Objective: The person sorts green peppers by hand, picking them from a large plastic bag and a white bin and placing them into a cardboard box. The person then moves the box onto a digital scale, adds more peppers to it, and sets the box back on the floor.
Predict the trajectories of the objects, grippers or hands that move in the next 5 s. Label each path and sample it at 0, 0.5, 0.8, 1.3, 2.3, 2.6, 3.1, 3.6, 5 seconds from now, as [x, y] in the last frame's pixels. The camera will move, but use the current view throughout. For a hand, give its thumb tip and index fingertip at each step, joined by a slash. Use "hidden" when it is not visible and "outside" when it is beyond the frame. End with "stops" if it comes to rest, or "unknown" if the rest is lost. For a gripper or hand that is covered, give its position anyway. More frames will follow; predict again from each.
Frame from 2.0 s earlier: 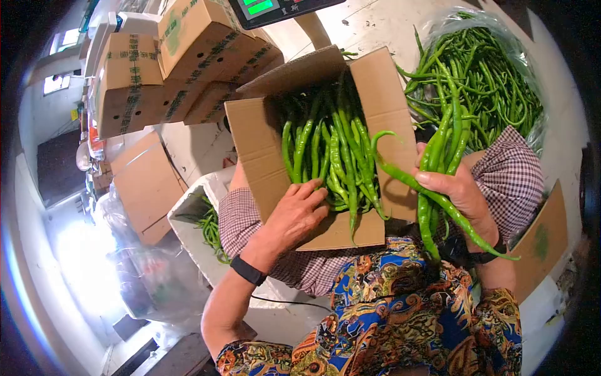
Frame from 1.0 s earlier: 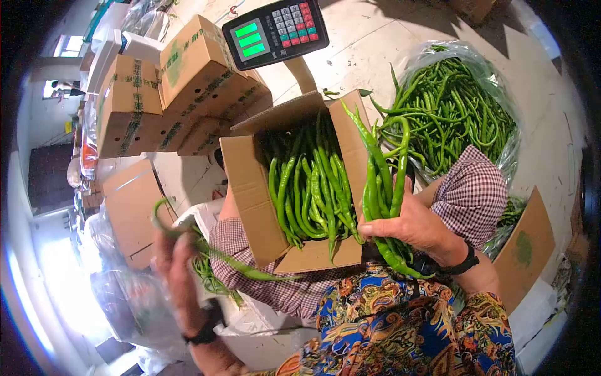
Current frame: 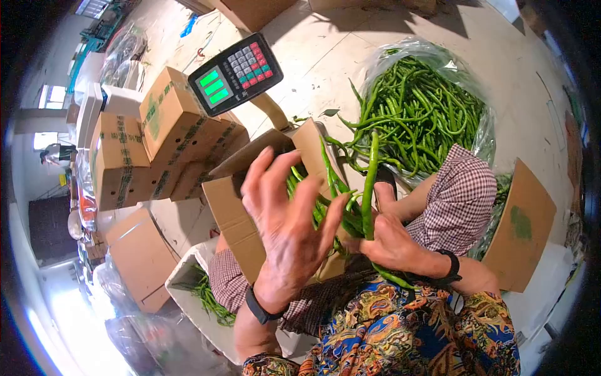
bunch of green peppers: [359, 214] [379, 190] [388, 191] [382, 192] [284, 238] [288, 234] [291, 235] [293, 216] [300, 217]
left hand: [325, 199]/[317, 182] [329, 170]/[328, 153] [360, 231]/[389, 202] [370, 243]/[392, 231] [259, 219]/[273, 211] [269, 220]/[278, 210] [277, 222]/[283, 212] [288, 205]/[294, 192] [275, 184]/[277, 177]
right hand: [355, 244]/[350, 225] [364, 220]/[363, 209] [382, 200]/[370, 190] [388, 176]/[360, 184] [316, 243]/[309, 237] [303, 257]/[296, 250] [307, 247]/[308, 247] [296, 243]/[296, 235] [316, 255]/[310, 239]

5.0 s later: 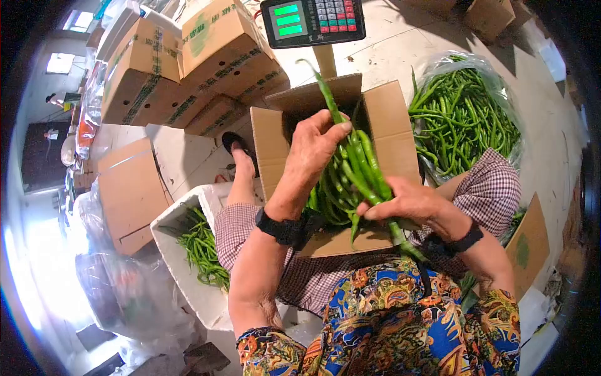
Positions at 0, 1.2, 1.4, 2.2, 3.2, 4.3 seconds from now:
bunch of green peppers: [362, 169] [345, 174] [350, 170] [346, 170] hidden hidden
left hand: [347, 127]/[345, 123] [350, 232]/[355, 224] [360, 234]/[361, 228] [351, 225]/[348, 224] [363, 164]/[358, 137] [352, 175]/[353, 145]
right hand: [370, 214]/[360, 197] [350, 162]/[348, 159] [361, 172]/[355, 164] [364, 195]/[370, 186] [358, 209]/[359, 204] [393, 113]/[382, 96]

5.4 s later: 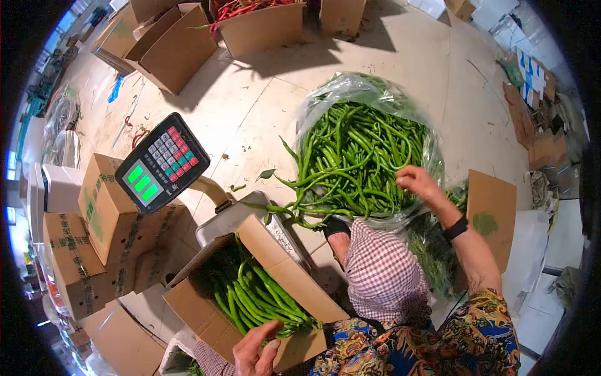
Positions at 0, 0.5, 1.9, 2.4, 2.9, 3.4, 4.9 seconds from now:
small bunch of green peppers: hidden [336, 194] [386, 162] [380, 249] [311, 293] [289, 288] [300, 300]
green pepper with curled end: hidden hidden hidden [310, 234] [230, 332] [265, 351] hidden
thick curved green pepper: hidden hidden hidden hidden hidden [277, 276] [264, 331]
left hand: [276, 340]/[276, 324] [298, 323]/[297, 311] [319, 321]/[317, 305] [302, 289]/[298, 253] [219, 328]/[228, 328] [260, 357]/[277, 355] [243, 318]/[252, 309]
right hand: [399, 180]/[398, 177] [346, 197]/[350, 184] [374, 160]/[364, 156] [369, 275]/[348, 263] [295, 290]/[288, 286] [276, 302]/[274, 284] [283, 309]/[276, 300]

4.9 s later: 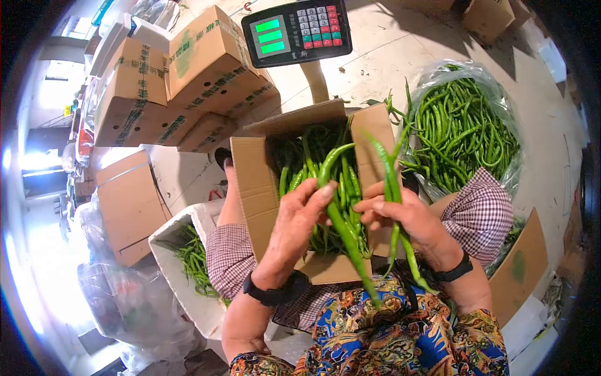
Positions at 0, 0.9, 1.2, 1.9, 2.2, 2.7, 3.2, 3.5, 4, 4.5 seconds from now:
small bunch of green peppers: [394, 202] [364, 202] [351, 216] hidden hidden hidden hidden hidden hidden hidden
thick curved green pepper: [338, 218] [179, 279] hidden hidden hidden hidden hidden hidden hidden hidden
long curved green pepper: hidden hidden hidden [389, 186] [384, 196] [368, 201] [342, 183] [327, 201] hidden hidden
left hand: [330, 188]/[338, 188] [167, 264]/[165, 249] [277, 240]/[278, 220] [287, 183]/[291, 182] [291, 185]/[293, 181] [367, 242]/[355, 229] [341, 223]/[337, 218] [325, 212]/[321, 216] [322, 194]/[316, 185] [343, 226]/[341, 219]
right hand: [376, 200]/[365, 193] [355, 218]/[343, 205] [336, 229]/[335, 208] [381, 176]/[367, 174] [380, 172]/[363, 171] [369, 179]/[356, 174] [342, 202]/[335, 180] [366, 236]/[353, 229] [515, 193]/[510, 189] [461, 175]/[466, 160]

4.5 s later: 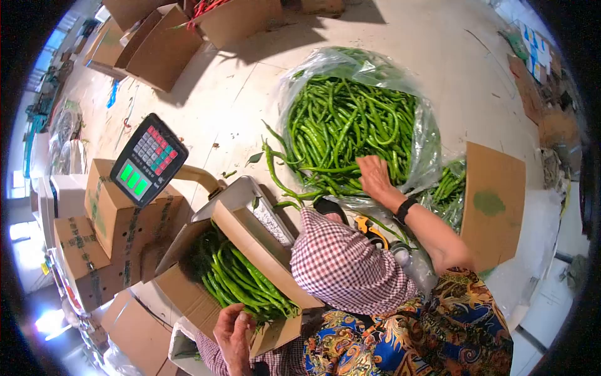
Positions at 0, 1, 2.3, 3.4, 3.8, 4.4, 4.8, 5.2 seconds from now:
thick hooked green pepper: hidden hidden [234, 307] [204, 306] [212, 292] [212, 292] [212, 292] hidden
slender green pepper: hidden hidden [243, 306] [242, 286] [239, 282] [234, 285] [230, 292] [215, 288]
left hand: [243, 314]/[242, 308] [245, 325]/[243, 315] [248, 341]/[246, 326] [209, 316]/[211, 305] [225, 314]/[213, 302] [230, 325]/[223, 314] [243, 320]/[238, 317] [217, 320]/[199, 307]
right hand: [361, 174]/[357, 158] [386, 219]/[382, 217] [238, 321]/[235, 313] [225, 284]/[230, 278] [226, 281]/[232, 276] [227, 288]/[233, 283] [227, 296]/[232, 292] [224, 292]/[230, 292]

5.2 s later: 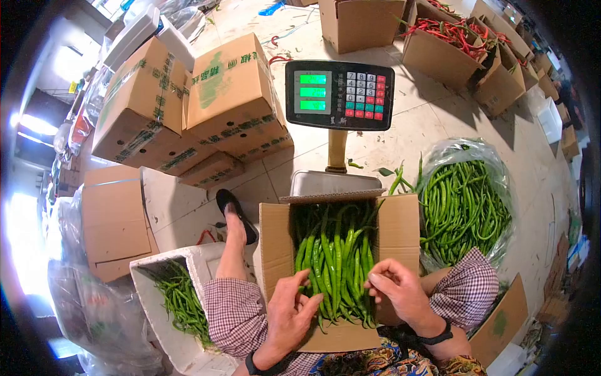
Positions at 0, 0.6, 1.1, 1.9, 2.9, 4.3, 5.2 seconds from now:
long wavy green pepper: hidden hidden [393, 197] [453, 160] [392, 268] [325, 269] hidden
curved green pepper: hidden hidden hidden [469, 205] [335, 286] hidden hidden
left hand: [318, 298]/[306, 272] [317, 310]/[317, 297] [326, 300]/[323, 291] [406, 281]/[398, 259] [343, 276]/[342, 271] [338, 274]/[325, 264] [350, 253]/[340, 228]
right hand: [374, 276]/[372, 278] [471, 215]/[467, 217] [398, 235]/[405, 227] [479, 223]/[474, 214] [380, 238]/[373, 239] [355, 315]/[355, 299] [357, 262]/[367, 234]

